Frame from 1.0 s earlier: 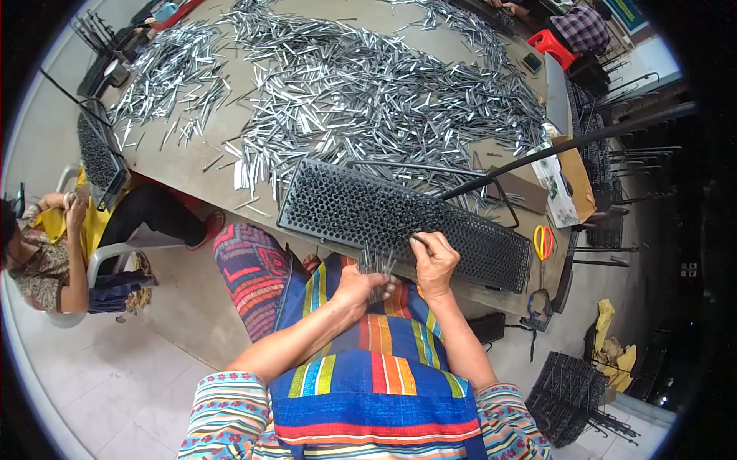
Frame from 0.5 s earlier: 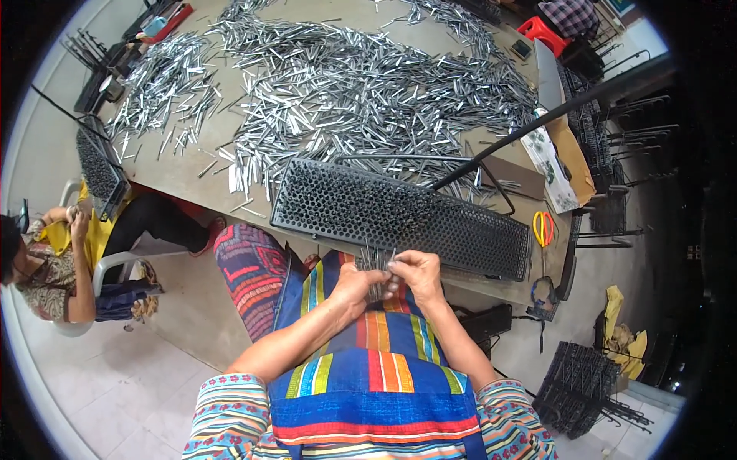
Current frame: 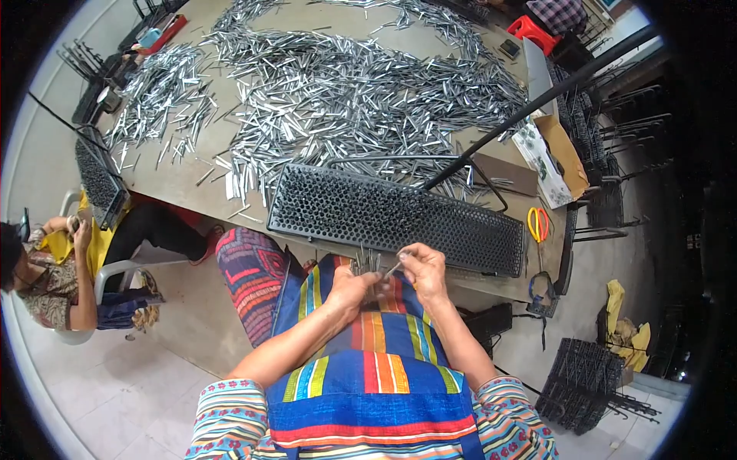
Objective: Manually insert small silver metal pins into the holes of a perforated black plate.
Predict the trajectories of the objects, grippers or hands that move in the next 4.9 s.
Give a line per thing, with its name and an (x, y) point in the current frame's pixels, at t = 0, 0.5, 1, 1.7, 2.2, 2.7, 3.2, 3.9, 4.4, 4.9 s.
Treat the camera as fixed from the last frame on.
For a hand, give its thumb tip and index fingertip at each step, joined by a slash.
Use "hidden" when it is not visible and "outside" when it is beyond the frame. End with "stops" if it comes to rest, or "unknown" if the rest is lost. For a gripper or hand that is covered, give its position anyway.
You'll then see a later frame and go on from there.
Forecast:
bundle of silver metal pins: (368, 271) (358, 280) (356, 280) (356, 277) (354, 276) (346, 282) (337, 278) (335, 264) (347, 265) (340, 265)
silver metal pin: (393, 269) (416, 230) (409, 231) hidden hidden hidden hidden hidden hidden hidden
silver metal pin: hidden hidden hidden hidden (370, 270) (368, 237) (361, 220) hidden hidden hidden
left hand: (381, 276)/(383, 273) (369, 290)/(371, 285) (369, 287)/(370, 282) (369, 283)/(369, 277) (369, 284)/(372, 277) (359, 295)/(361, 287) (350, 284)/(349, 278) (348, 269)/(349, 262) (358, 273)/(362, 266) (356, 269)/(359, 264)
right hand: (398, 258)/(398, 259) (419, 233)/(420, 228) (413, 234)/(415, 228) (408, 239)/(410, 234) (375, 266)/(374, 265) (375, 232)/(375, 231) (363, 221)/(365, 217) (356, 235)/(357, 229) (360, 259)/(360, 260) (360, 257)/(359, 258)

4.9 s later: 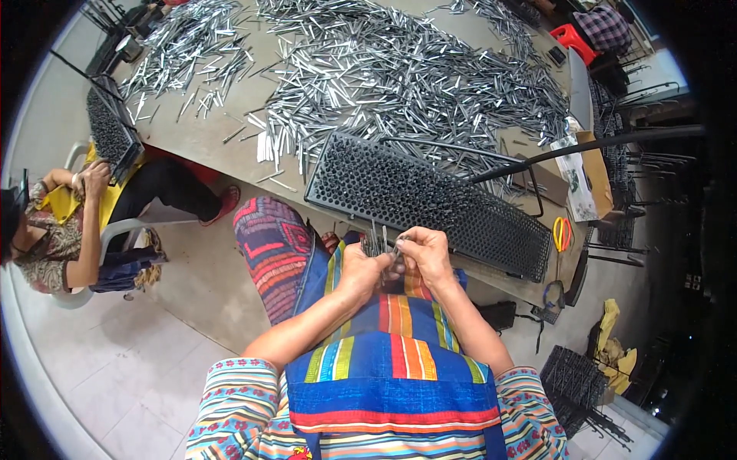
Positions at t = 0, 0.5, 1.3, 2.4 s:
silver metal pin: (396, 246) (421, 211) hidden hidden
right hand: (398, 242)/(397, 243) (426, 212)/(425, 208) (411, 218)/(411, 214) (407, 246)/(406, 246)

